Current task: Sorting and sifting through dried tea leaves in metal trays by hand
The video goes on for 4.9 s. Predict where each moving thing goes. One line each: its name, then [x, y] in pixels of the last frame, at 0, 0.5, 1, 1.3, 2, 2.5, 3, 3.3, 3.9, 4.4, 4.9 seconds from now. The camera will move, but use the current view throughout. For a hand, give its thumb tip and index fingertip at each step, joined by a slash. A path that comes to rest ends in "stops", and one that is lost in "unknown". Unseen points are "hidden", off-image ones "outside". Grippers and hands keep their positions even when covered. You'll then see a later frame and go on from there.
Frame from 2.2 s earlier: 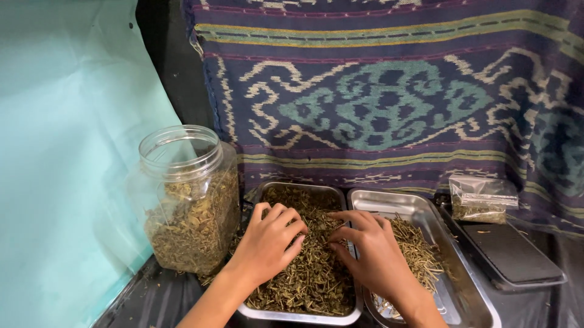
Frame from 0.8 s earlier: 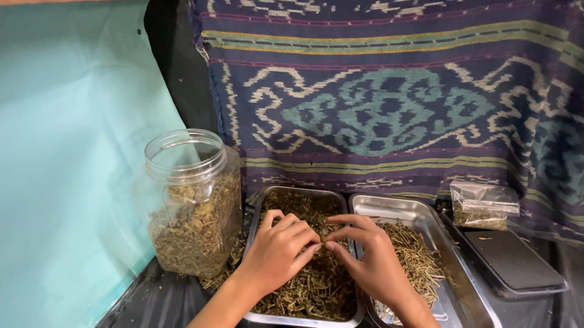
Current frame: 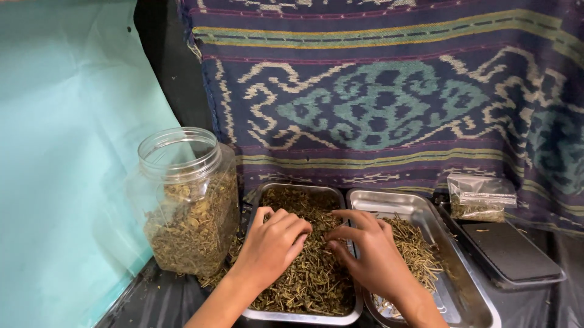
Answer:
dried tea leaf piece: hidden hidden hidden hidden hidden [323, 235] [322, 235] [311, 225] hidden hidden hidden
left hand: [305, 237]/[309, 230] [304, 238]/[303, 233] [303, 236]/[306, 227] [302, 234]/[304, 225] [314, 240]/[314, 232] [321, 242]/[325, 226] [320, 241]/[320, 233] [307, 230]/[311, 221] [180, 137]/[182, 142] [294, 285]/[286, 228] [286, 278]/[277, 259]
right hand: [331, 246]/[326, 242] [324, 268]/[328, 263] [321, 272]/[325, 262] [324, 294]/[320, 285] [319, 263]/[321, 253] [326, 241]/[327, 237] [324, 242]/[321, 235] [329, 244]/[327, 237] [328, 249]/[326, 240] [325, 251]/[325, 239] [326, 254]/[323, 242]

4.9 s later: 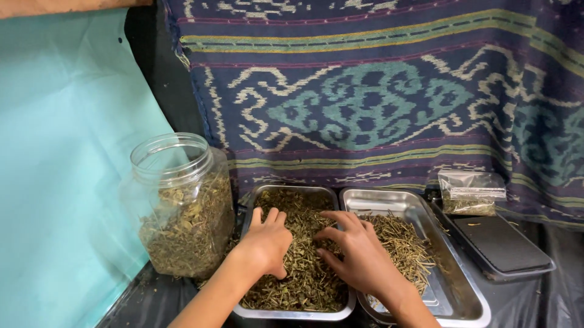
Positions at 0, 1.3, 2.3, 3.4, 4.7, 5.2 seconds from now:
left hand: [281, 278]/[272, 260] [294, 245]/[297, 236] [288, 239]/[299, 230] [311, 247]/[309, 242] [299, 237]/[298, 233] [305, 242]/[303, 236]
right hand: [319, 253]/[316, 241] [309, 264]/[310, 252] [316, 246]/[314, 242] [315, 250]/[317, 245] [315, 265]/[312, 256] [311, 253]/[316, 249]

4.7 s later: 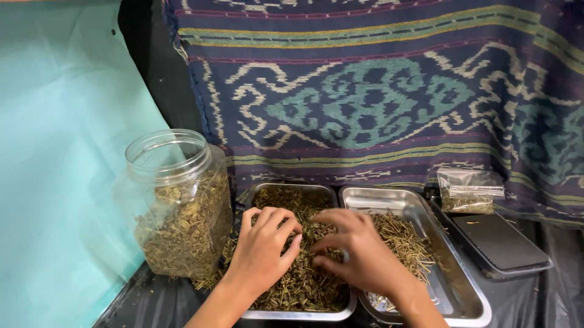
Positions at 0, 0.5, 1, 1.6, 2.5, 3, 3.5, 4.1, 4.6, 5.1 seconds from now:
left hand: [300, 236]/[299, 232] [306, 241]/[304, 236] [306, 240]/[308, 231] [173, 146]/[176, 160] [315, 229]/[312, 227] [266, 180]/[267, 174] [203, 145]/[210, 145] [304, 287]/[298, 228] [295, 259]/[297, 240] [296, 237]/[300, 232]
right hand: [316, 264]/[313, 256] [313, 253]/[317, 248] [319, 240]/[319, 238] [321, 240]/[322, 239] [332, 237]/[329, 234] [328, 240]/[326, 235] [327, 245]/[332, 244] [320, 251]/[323, 238] [322, 241]/[320, 236] [317, 253]/[322, 249]

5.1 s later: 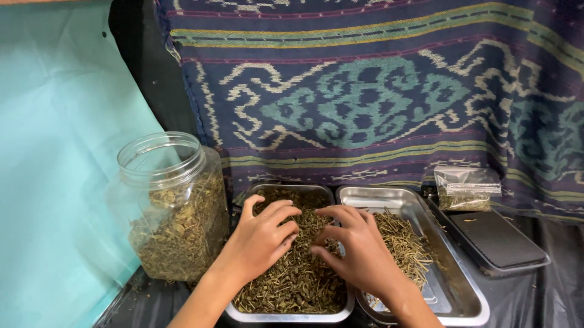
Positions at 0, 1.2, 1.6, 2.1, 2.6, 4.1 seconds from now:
left hand: [291, 237]/[295, 232] [304, 250]/[301, 247] [297, 244]/[294, 241] [296, 243]/[294, 242] [303, 267]/[300, 261] [315, 243]/[312, 242]
right hand: [312, 253]/[317, 249] [311, 258]/[308, 244] [317, 248]/[317, 245] [356, 218]/[361, 217] [343, 226]/[348, 226] [313, 252]/[314, 248]

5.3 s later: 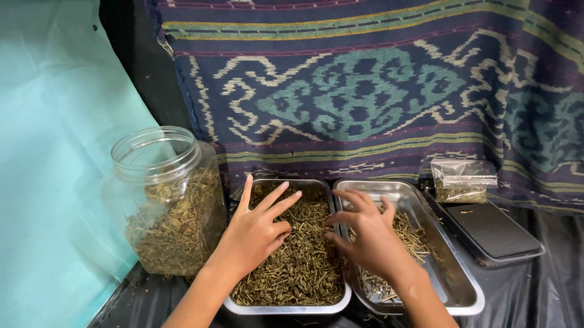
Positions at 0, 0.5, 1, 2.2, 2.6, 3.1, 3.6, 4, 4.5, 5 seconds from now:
dried tea leaf sprig: hidden hidden hidden hidden hidden hidden hidden [305, 232] [305, 232] [251, 168]
left hand: [285, 238]/[287, 236] [287, 240]/[288, 236] [292, 246]/[294, 241] [291, 241]/[294, 237] [293, 230]/[296, 216] [292, 235]/[294, 227] [292, 238]/[294, 230] [300, 237]/[300, 229] [304, 240]/[304, 228] [252, 177]/[250, 173]
right hand: [326, 240]/[326, 230] [310, 256]/[307, 242] [312, 248]/[310, 240] [324, 235]/[320, 224] [323, 241]/[320, 236] [320, 243]/[318, 233] [319, 242]/[317, 233] [312, 238]/[310, 233] [312, 236]/[312, 234] [316, 231]/[315, 228]

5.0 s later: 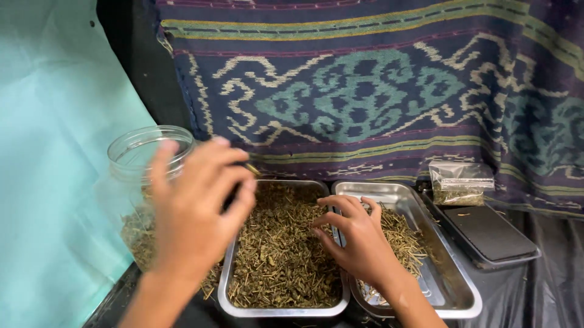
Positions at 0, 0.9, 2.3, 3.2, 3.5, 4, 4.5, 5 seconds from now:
left hand: [253, 179]/[251, 174] [263, 264]/[262, 249] [207, 130]/[212, 132] [310, 240]/[311, 229] [304, 235]/[307, 226] [192, 134]/[196, 141] [240, 172]/[241, 171] [303, 298]/[306, 230]
right hand: [316, 234]/[314, 231] [314, 237]/[313, 234] [308, 251]/[308, 244] [313, 235]/[313, 234] [312, 233]/[308, 229] [317, 232]/[315, 228] [315, 237]/[312, 231] [317, 232]/[314, 229]

